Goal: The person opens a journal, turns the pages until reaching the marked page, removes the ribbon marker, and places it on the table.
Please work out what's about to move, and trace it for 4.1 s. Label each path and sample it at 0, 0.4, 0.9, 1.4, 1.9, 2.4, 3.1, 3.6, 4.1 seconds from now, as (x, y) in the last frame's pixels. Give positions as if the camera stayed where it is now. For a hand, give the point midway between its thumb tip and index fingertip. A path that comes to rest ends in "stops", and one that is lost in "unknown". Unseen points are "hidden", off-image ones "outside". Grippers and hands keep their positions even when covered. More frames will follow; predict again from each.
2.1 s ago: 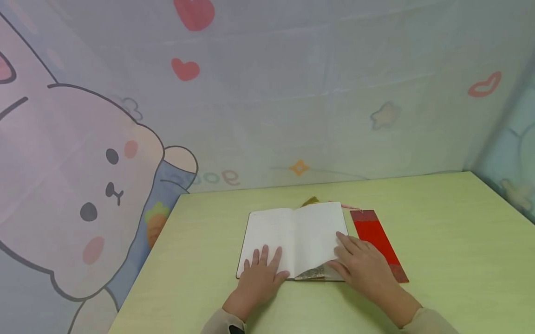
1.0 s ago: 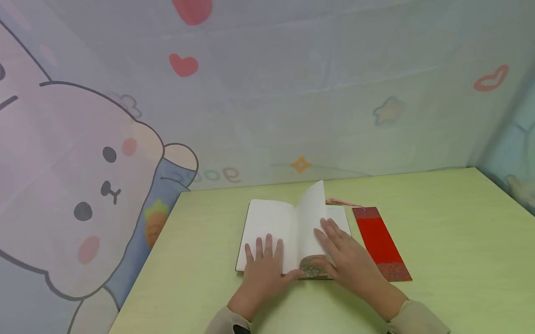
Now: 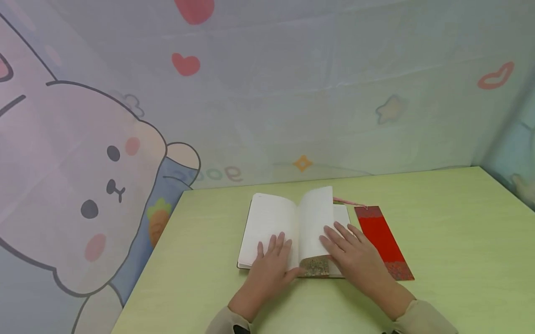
right hand: (319, 240) (330, 240) (328, 251) (331, 254) (328, 252) (319, 245) (315, 240) (322, 236) (329, 236)

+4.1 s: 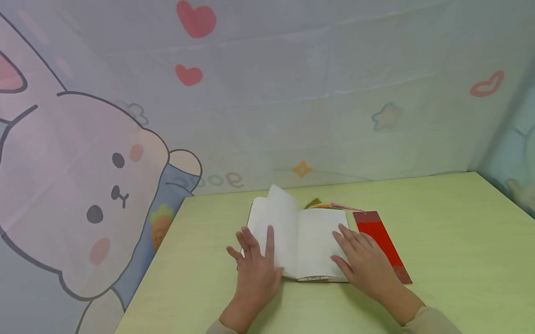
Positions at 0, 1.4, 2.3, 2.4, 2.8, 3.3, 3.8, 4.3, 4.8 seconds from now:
left hand: (274, 242) (277, 261) (277, 261) (277, 261) (280, 258) (290, 248) (299, 244) (281, 236) (279, 236)
right hand: (327, 240) (341, 266) (337, 264) (335, 263) (329, 255) (323, 247) stops

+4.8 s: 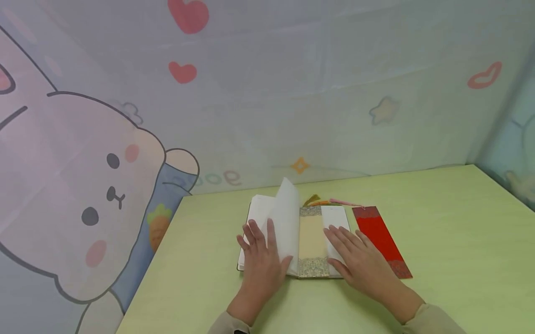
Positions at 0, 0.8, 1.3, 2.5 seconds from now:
left hand: (279, 233) (279, 245) (277, 250) unknown
right hand: (321, 241) (328, 241) (325, 235) (321, 227)

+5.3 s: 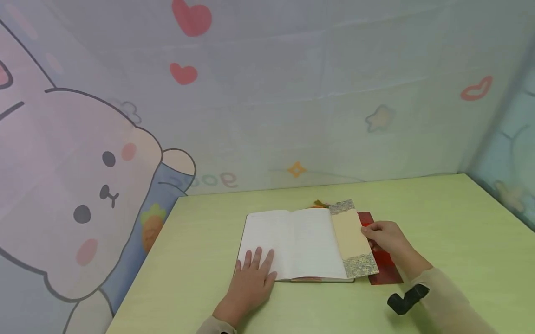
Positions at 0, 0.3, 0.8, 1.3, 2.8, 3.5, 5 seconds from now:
cream bookmark with patterned ends: hidden (363, 239) (380, 237) (393, 238) (406, 243) stops

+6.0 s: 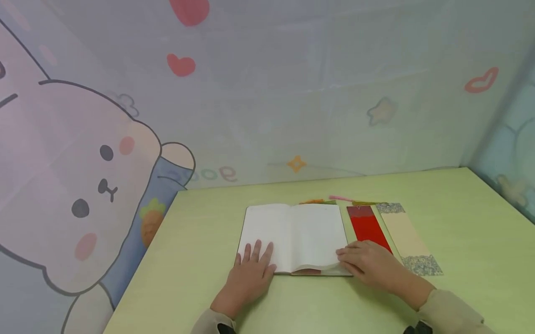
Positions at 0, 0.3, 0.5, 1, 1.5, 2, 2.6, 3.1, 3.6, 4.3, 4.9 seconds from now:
left hand: (271, 248) (271, 247) (272, 247) (280, 249) (285, 245) (282, 238) (267, 239) (272, 241) (271, 246) unknown
right hand: (333, 257) (333, 255) (331, 255) (321, 245) (314, 241) (314, 239) (323, 240) (328, 249) (332, 256) stops

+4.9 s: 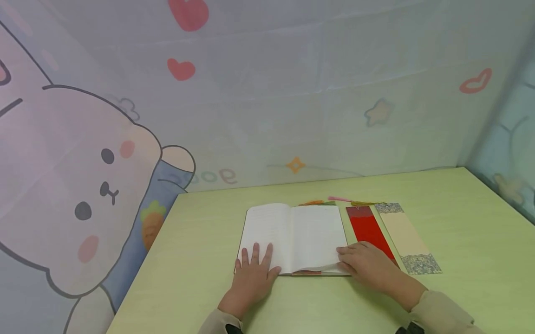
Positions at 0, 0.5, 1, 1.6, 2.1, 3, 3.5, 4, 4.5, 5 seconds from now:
right hand: (334, 258) (331, 255) (327, 252) (321, 245) (317, 244) (320, 243) (324, 247) (329, 251) (333, 254) (336, 259)

